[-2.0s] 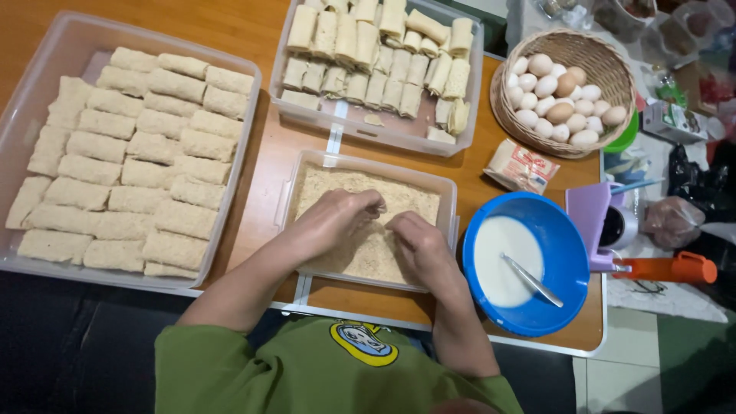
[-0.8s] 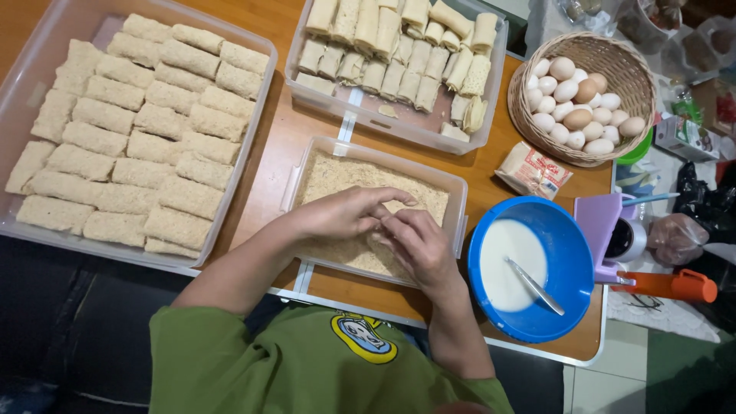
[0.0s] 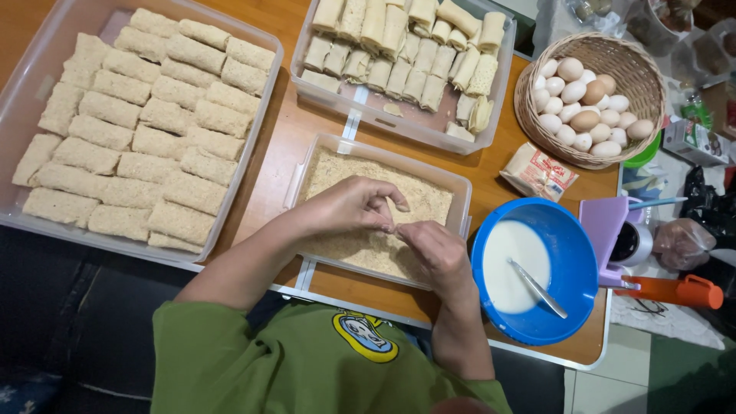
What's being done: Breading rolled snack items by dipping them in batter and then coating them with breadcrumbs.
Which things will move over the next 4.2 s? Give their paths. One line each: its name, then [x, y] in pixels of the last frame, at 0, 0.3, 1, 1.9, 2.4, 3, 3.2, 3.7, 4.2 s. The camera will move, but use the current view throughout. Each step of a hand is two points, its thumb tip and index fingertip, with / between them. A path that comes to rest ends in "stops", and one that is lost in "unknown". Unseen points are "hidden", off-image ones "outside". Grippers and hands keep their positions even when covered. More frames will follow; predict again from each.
left hand: [391, 229]/[407, 204] [387, 218]/[407, 205] [369, 233]/[380, 213] [353, 228]/[355, 219] [351, 220]/[363, 202] [348, 219]/[355, 202] [348, 212]/[354, 201] [352, 208]/[358, 197] [352, 194]/[364, 178]
right hand: [405, 239]/[403, 228] [397, 243]/[392, 229] [384, 252]/[384, 227] [395, 226]/[394, 218] [397, 222]/[388, 207] [381, 251]/[372, 206] [389, 242]/[379, 227] [390, 229]/[387, 226] [352, 245]/[340, 221]

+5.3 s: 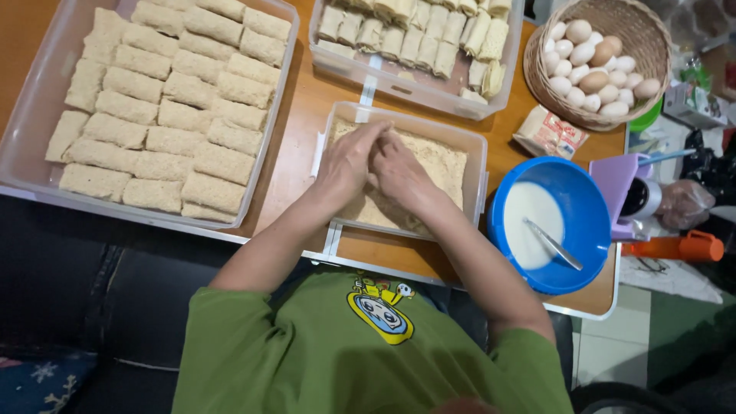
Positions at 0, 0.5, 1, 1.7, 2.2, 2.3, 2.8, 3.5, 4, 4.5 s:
left hand: [371, 151]/[386, 124] [369, 147]/[385, 129] [355, 153]/[385, 134] [357, 155]/[385, 136] [376, 158]/[386, 139] [377, 157]/[385, 141] [371, 157]/[383, 144] stops
right hand: [364, 175]/[364, 147] [366, 213]/[352, 206] [407, 226]/[400, 172] [420, 188]/[414, 175] [411, 187]/[408, 176] [415, 188]/[406, 178] [414, 185]/[407, 177] [407, 211]/[399, 176] [417, 194]/[411, 182] [423, 224]/[429, 175]

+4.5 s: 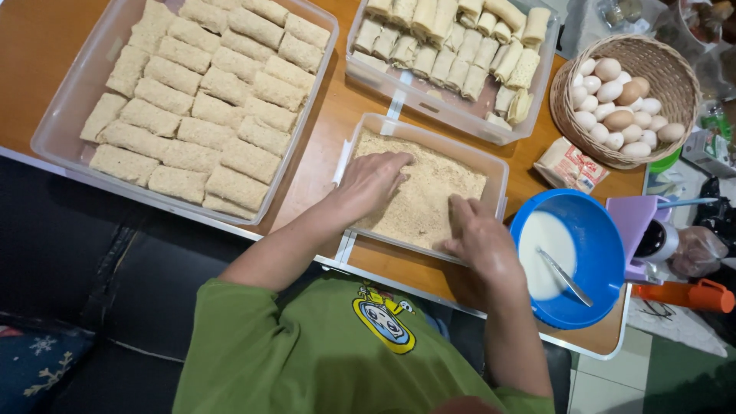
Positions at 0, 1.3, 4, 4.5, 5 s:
left hand: [401, 174]/[408, 162] [403, 190]/[417, 171] unknown
right hand: [440, 241]/[451, 194] [439, 216]/[444, 212] [438, 208]/[446, 207] [440, 208]/[446, 207] [450, 213]/[449, 212]

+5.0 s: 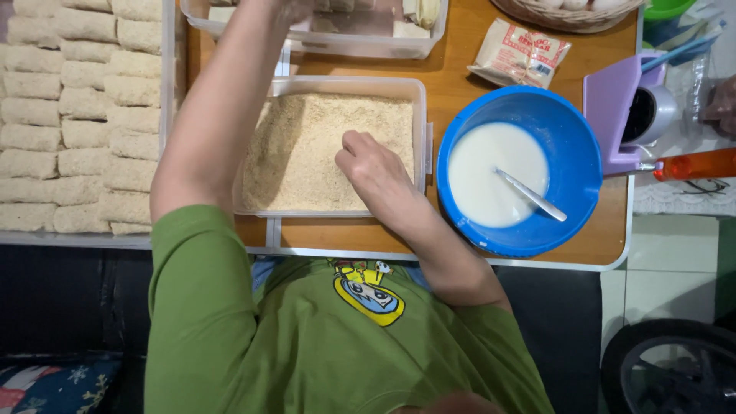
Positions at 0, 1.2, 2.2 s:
pale uncoated rolled snack: hidden [354, 84] [404, 83]
right hand: [351, 170]/[350, 169] [338, 157]/[342, 153] [363, 172]/[350, 154]

